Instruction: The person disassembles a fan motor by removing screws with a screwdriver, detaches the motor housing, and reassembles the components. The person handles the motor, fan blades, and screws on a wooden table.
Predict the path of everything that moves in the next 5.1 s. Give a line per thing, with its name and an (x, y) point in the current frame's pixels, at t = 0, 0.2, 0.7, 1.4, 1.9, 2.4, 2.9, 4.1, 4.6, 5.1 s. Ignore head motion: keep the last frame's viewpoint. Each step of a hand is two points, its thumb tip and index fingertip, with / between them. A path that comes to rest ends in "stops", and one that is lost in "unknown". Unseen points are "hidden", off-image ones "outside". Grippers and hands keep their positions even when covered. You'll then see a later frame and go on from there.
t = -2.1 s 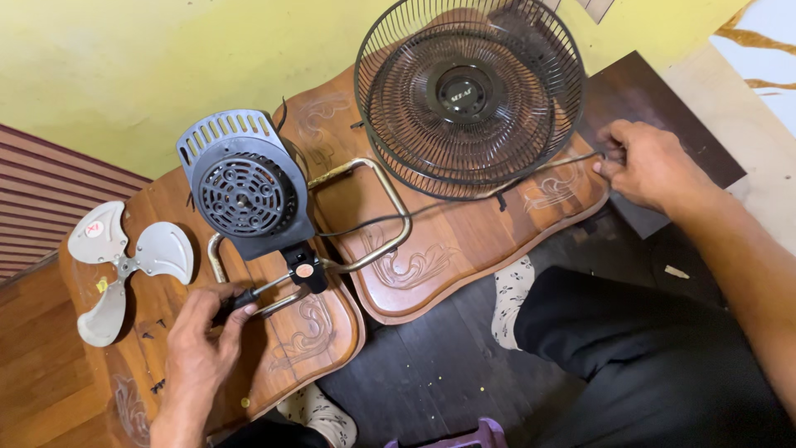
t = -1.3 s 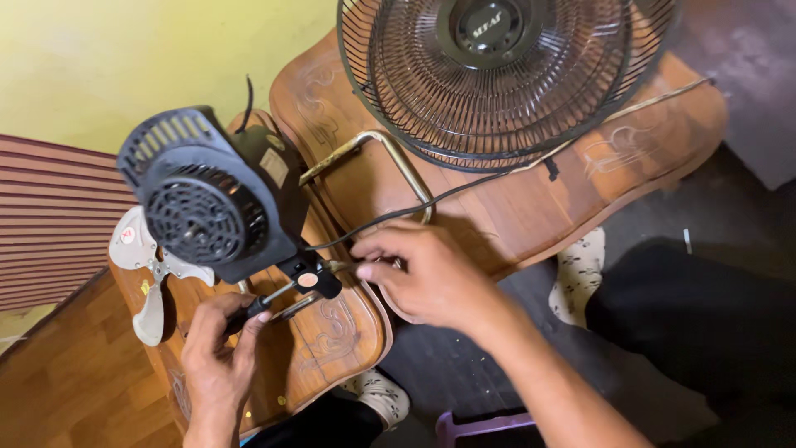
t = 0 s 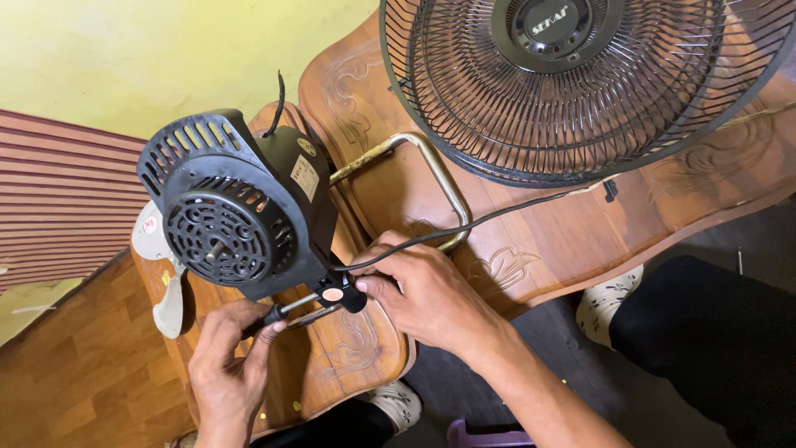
black-handled screwdriver: (269, 317) (273, 317) (287, 312) (286, 315) (278, 317) (289, 312) (287, 317) (290, 312) (272, 321) (263, 327)
black fan motor on metal stand: (239, 209) (239, 209) (239, 209) (239, 209) (284, 200) (303, 183) (301, 192) stops
small metal nut: hidden (359, 275) (464, 289) hidden hidden (423, 305) stops
left hand: (280, 322)/(262, 313) (282, 322)/(265, 311) (291, 319)/(278, 309) (292, 320)/(278, 310) (274, 330)/(266, 314) (284, 322)/(281, 310) (287, 329)/(277, 310) (292, 320)/(284, 309) (270, 326)/(263, 316) (264, 335)/(257, 323)
right hand: (360, 284)/(355, 267) (365, 279)/(359, 265) (466, 297)/(464, 282) (384, 273)/(382, 255) (377, 273)/(378, 246) (409, 243)/(410, 233) (404, 243)/(408, 235) stops

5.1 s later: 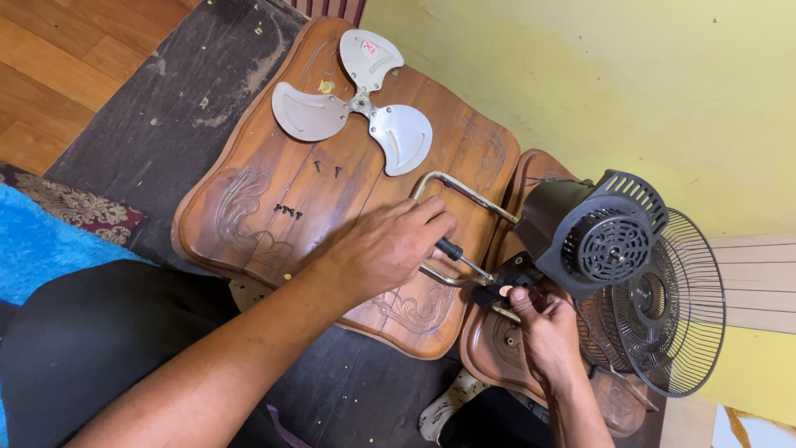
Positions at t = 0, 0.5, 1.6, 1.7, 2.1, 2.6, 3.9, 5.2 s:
black fan motor on metal stand: (591, 234) (593, 234) (597, 224) (602, 226) (605, 225) (601, 226) stops
left hand: (439, 252)/(441, 236) (439, 253)/(443, 234) (443, 241)/(440, 224) (440, 251)/(442, 224) (430, 241)/(440, 227) (414, 239)/(440, 222) (431, 250)/(439, 230) (422, 239)/(438, 225)
right hand: (515, 287)/(510, 286) (515, 288)/(511, 286) (531, 279)/(528, 278) (529, 278)/(529, 278) (525, 282)/(522, 278) (523, 279)/(524, 281) (509, 292)/(510, 290) (499, 291)/(498, 268)

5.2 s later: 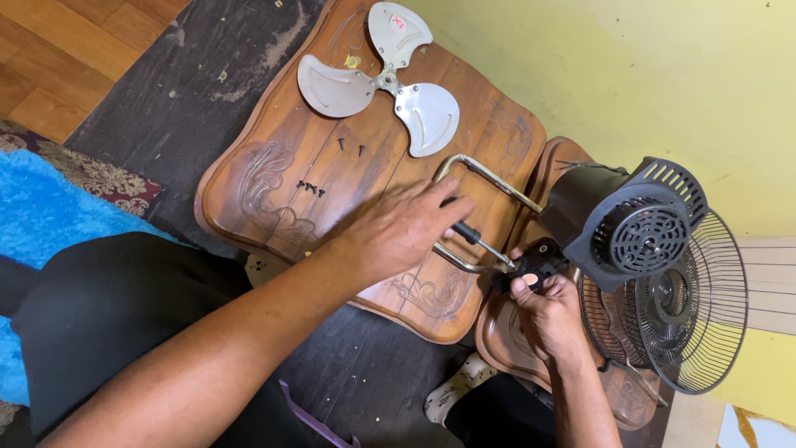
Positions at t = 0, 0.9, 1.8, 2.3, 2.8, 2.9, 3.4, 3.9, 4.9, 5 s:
black fan motor on metal stand: (623, 224) (626, 227) (623, 229) (612, 228) (607, 224) (606, 224) (600, 220) (606, 224) (623, 235) (622, 236)
left hand: (444, 224)/(461, 210) (454, 222)/(449, 212) (440, 229)/(456, 209) (442, 222)/(458, 210) (436, 220)/(457, 210) (440, 223)/(459, 211) (432, 226)/(460, 213) (442, 230)/(456, 215) (439, 239)/(454, 221) (438, 240)/(456, 220)
right hand: (513, 281)/(514, 258) (512, 283)/(515, 259) (517, 285)/(527, 246) (536, 278)/(528, 253) (531, 289)/(532, 264) (527, 294)/(534, 264) (531, 293)/(532, 265) (545, 286)/(537, 277) (603, 292)/(711, 192) (564, 294)/(684, 190)

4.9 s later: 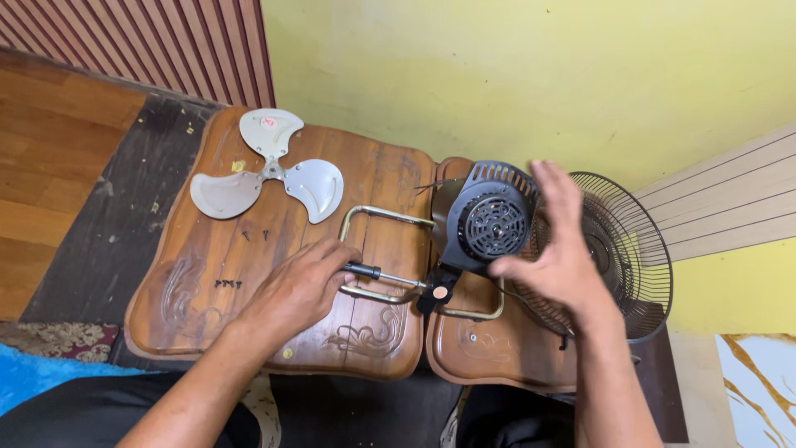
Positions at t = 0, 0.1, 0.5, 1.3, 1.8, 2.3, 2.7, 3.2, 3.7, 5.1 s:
black-handled screwdriver: (366, 270) (366, 270) (367, 272) (370, 272) (359, 274) (337, 263) (304, 283) (308, 274) (297, 289) (297, 289)
left hand: (347, 278)/(355, 257) (346, 279)/(356, 257) (349, 279)/(357, 260) (349, 274)/(355, 260) (346, 266)/(349, 258) (327, 269)/(328, 259) (297, 298)/(291, 288) (302, 298)/(298, 266) (383, 285)/(388, 266) (418, 287)/(414, 280)
right hand: (486, 274)/(538, 161) (464, 287)/(517, 167) (463, 284)/(511, 176) (461, 282)/(506, 195) (462, 280)/(510, 193) (471, 278)/(517, 192) stops

